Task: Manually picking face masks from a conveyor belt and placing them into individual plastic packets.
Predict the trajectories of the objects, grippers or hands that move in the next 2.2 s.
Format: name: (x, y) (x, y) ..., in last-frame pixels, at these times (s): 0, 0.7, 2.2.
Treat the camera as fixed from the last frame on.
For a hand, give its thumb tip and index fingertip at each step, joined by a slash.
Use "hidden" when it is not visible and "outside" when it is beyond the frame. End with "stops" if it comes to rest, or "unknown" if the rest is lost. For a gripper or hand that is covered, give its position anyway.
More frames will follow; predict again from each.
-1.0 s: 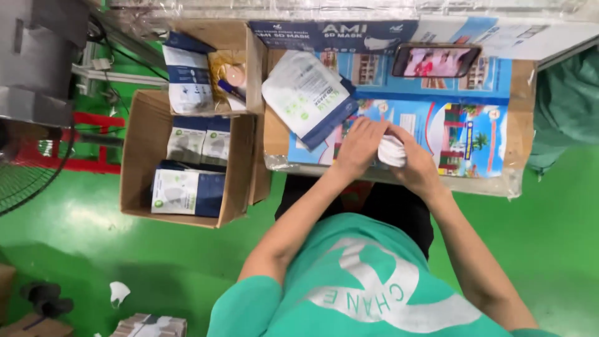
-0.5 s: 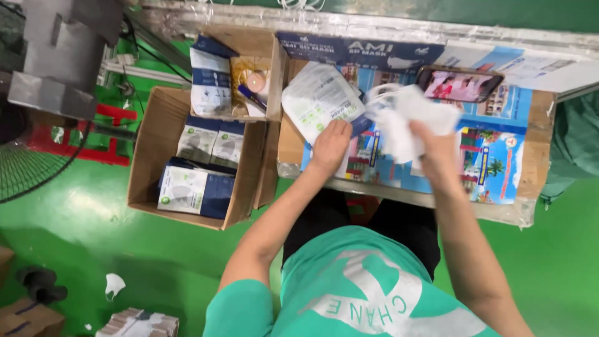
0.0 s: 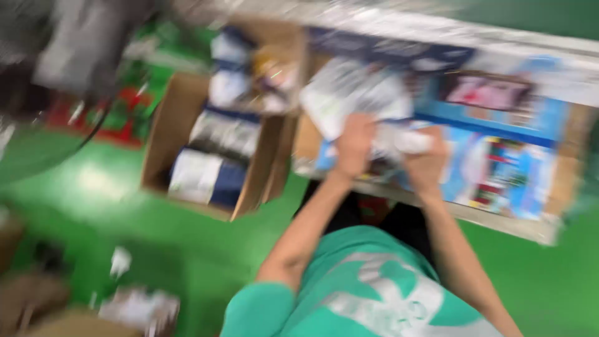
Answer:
stack of white face masks: (404, 141) (424, 131) hidden
left hand: (379, 133)/(381, 120) (383, 148)/(383, 142) (359, 137)/(361, 105)
right hand: (405, 133)/(417, 126) (401, 145)/(398, 142) unknown

